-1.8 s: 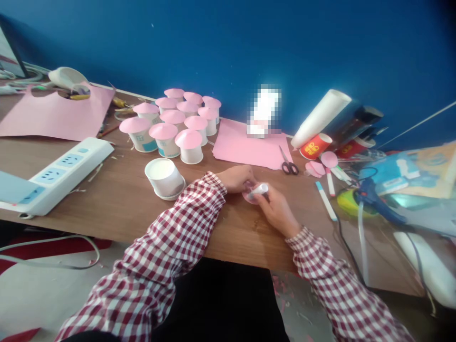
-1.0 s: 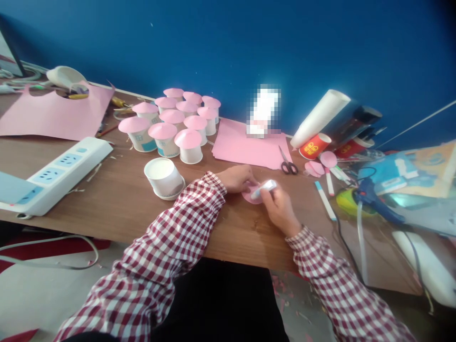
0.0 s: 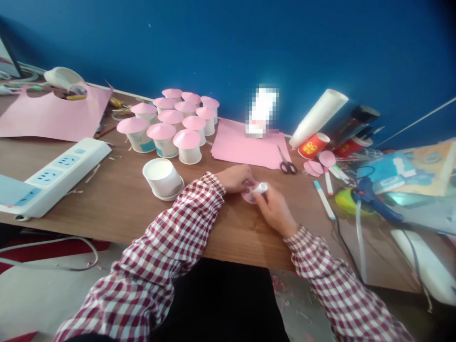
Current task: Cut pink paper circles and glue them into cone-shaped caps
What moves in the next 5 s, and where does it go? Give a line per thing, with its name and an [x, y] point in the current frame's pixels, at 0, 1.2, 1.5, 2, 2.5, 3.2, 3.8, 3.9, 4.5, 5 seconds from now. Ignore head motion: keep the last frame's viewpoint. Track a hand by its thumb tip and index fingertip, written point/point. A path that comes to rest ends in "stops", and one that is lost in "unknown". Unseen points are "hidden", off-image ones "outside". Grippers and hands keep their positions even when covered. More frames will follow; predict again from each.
white glue stick: [259, 190] [301, 176] [301, 178] [306, 183] stops
pink paper circle: [249, 194] [254, 196] [253, 199] [253, 199] [257, 199] [270, 180] [271, 175] [270, 175] [277, 173] [276, 172]
left hand: [250, 190]/[253, 191] [254, 188]/[255, 186] [255, 189]/[258, 180] [253, 177]/[254, 180] [260, 176]/[260, 181] [265, 181]/[266, 176] [272, 181]/[269, 180] [271, 180]/[268, 180] [272, 178]/[269, 180] [274, 179]/[272, 179]
right hand: [256, 193]/[253, 192] [301, 183]/[303, 178] [301, 183]/[305, 179] [267, 189]/[267, 184] [265, 192]/[264, 192] [279, 180]/[276, 182] [280, 179]/[278, 182] [284, 177]/[279, 181] [288, 177]/[285, 180] [285, 178]/[283, 179]

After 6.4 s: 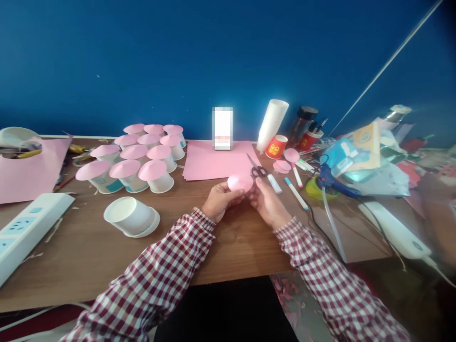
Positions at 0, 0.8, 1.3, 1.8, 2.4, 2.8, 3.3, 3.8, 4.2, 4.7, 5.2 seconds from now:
pink paper circle: [240, 182] [240, 185] [236, 190] [241, 184] [242, 184] [240, 184] [238, 183] [239, 183] [243, 183] [292, 154] hidden
left hand: [246, 191]/[245, 185] [241, 188]/[232, 169] [233, 179]/[230, 169] [230, 175]/[234, 171] [237, 182]/[238, 173] [241, 187]/[237, 174] [240, 185]/[235, 173] [245, 191]/[235, 172] [245, 190]/[235, 170] [229, 173]/[227, 169] [222, 170]/[223, 169]
right hand: [256, 179]/[251, 184] [244, 191]/[247, 180] [240, 198]/[242, 186] [245, 190]/[247, 180] [247, 189]/[247, 180] [243, 191]/[245, 182] [246, 188]/[248, 182] [246, 188]/[248, 181] [253, 186]/[254, 179] [295, 158]/[297, 154] unknown

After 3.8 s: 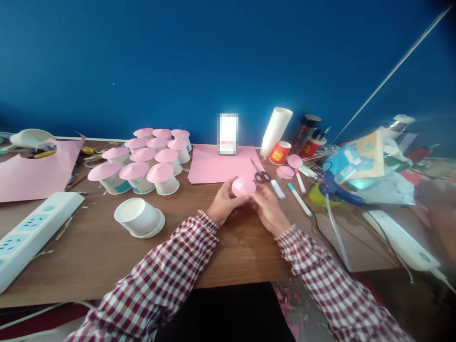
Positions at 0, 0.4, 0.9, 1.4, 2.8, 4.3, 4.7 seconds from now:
white glue stick: [277, 189] [277, 189] [277, 189] [277, 189] hidden [254, 183] [244, 192]
pink paper circle: [244, 187] [248, 187] [295, 161] hidden [293, 162] stops
pink paper circle: [285, 173] [285, 173] [285, 173] [285, 173] [236, 197] [237, 204] [236, 202]
left hand: [250, 196]/[240, 176] [249, 195]/[239, 175] [234, 177]/[231, 174] [227, 174]/[227, 173] [235, 188]/[235, 182] [234, 195]/[235, 194] [229, 192]/[235, 192]
right hand: [251, 193]/[253, 186] [257, 190]/[258, 184] [298, 164]/[300, 160] unknown

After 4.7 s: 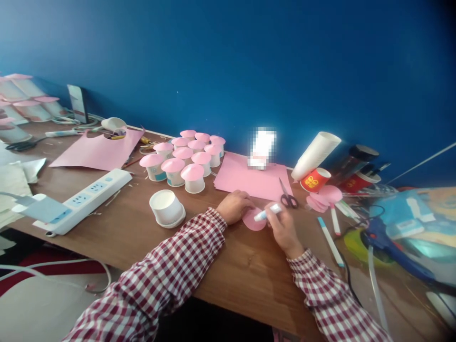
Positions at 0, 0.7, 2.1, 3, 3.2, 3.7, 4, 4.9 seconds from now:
white glue stick: [267, 213] [263, 213] [260, 216] [264, 221] [270, 210] [270, 213] [274, 209] [259, 219]
right hand: [267, 209]/[266, 211] [261, 212]/[261, 212] [253, 219]/[254, 217] [261, 212]/[260, 219] [271, 207]/[266, 213] [271, 208]/[268, 210] [279, 206]/[275, 205] [257, 222]/[254, 215]

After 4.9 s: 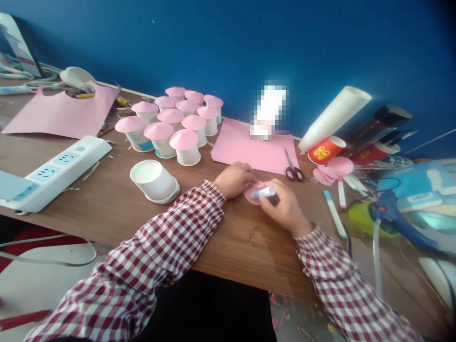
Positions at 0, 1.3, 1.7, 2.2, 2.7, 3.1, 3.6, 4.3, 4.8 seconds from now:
white glue stick: [263, 193] [264, 192] [267, 189] [263, 191] [279, 182] [309, 171] [324, 178] [339, 189] [339, 189]
pink paper circle: [254, 193] [254, 192] [256, 193] [256, 192] [257, 193] [259, 195] [257, 192] [257, 190] [262, 188]
right hand: [261, 197]/[258, 189] [258, 195]/[256, 193] [267, 189]/[265, 187] [263, 191]/[260, 188] [279, 183]/[281, 177] [305, 178]/[308, 174] [317, 181]/[323, 180] [277, 184]/[280, 180] [270, 189]/[272, 182]

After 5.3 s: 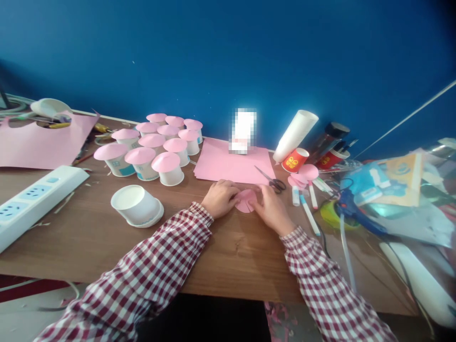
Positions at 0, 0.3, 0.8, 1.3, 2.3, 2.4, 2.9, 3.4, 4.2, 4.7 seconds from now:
pink paper circle: [247, 200] [248, 195] [250, 190] [249, 190] [249, 190] [250, 190] [248, 188] [246, 190] stops
left hand: [240, 199]/[241, 197] [243, 193]/[246, 189] [246, 195]/[247, 187] [248, 196]/[247, 186] [249, 197]/[246, 180] [249, 198]/[246, 179] [249, 196]/[244, 176] [244, 186]/[242, 176] [247, 191]/[241, 176] [249, 193]/[241, 175]

